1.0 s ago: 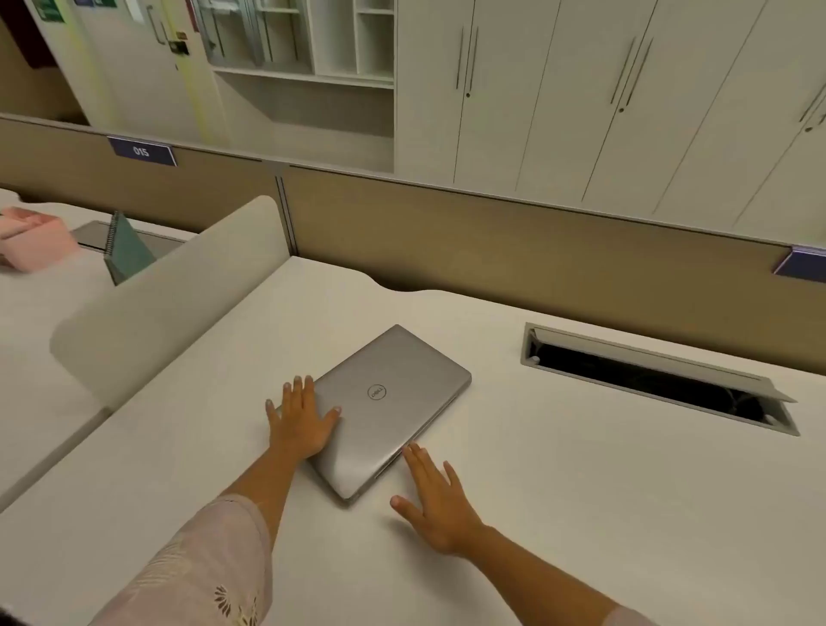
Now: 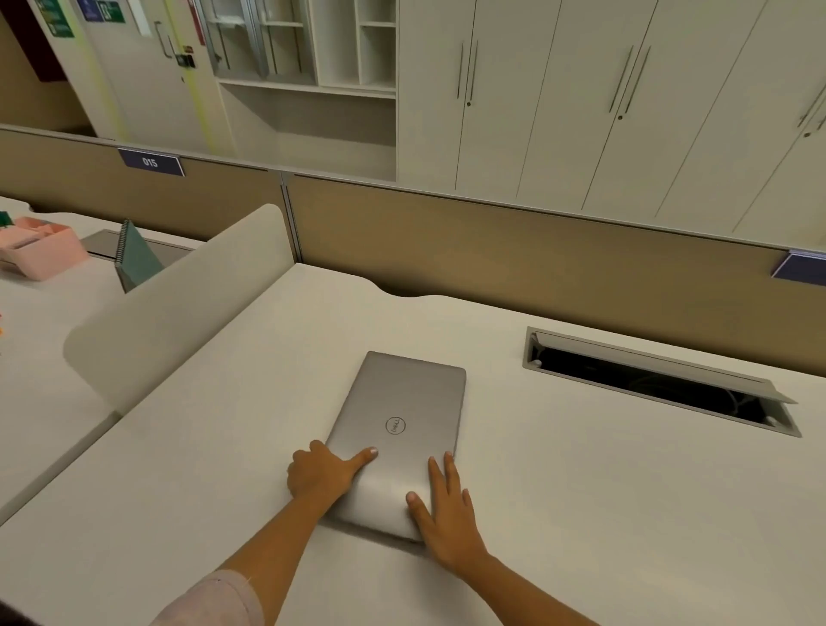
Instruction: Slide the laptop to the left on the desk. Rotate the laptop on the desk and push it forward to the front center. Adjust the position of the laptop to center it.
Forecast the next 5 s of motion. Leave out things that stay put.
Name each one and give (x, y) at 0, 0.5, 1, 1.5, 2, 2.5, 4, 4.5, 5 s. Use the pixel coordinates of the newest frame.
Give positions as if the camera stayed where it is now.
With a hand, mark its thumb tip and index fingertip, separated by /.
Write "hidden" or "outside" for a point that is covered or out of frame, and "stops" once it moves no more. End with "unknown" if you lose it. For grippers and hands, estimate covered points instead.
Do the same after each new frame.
silver Dell laptop: (395, 430) (428, 463) (434, 476) (434, 475) (448, 477) (471, 478) (569, 504) stops
left hand: (374, 446)/(320, 457) (426, 508)/(386, 543) (407, 514)/(365, 549) (386, 470)/(360, 436) (392, 472)/(372, 433) (409, 473)/(372, 432) (507, 532)/(457, 496) (527, 584)/(471, 471) (518, 567)/(476, 479)
right hand: (410, 490)/(433, 453) (464, 508)/(482, 469) (458, 536)/(475, 493) (396, 609)/(419, 521) outside/(442, 530) outside/(489, 541) outside/(658, 587) (618, 623)/(669, 544) (631, 614)/(669, 546)

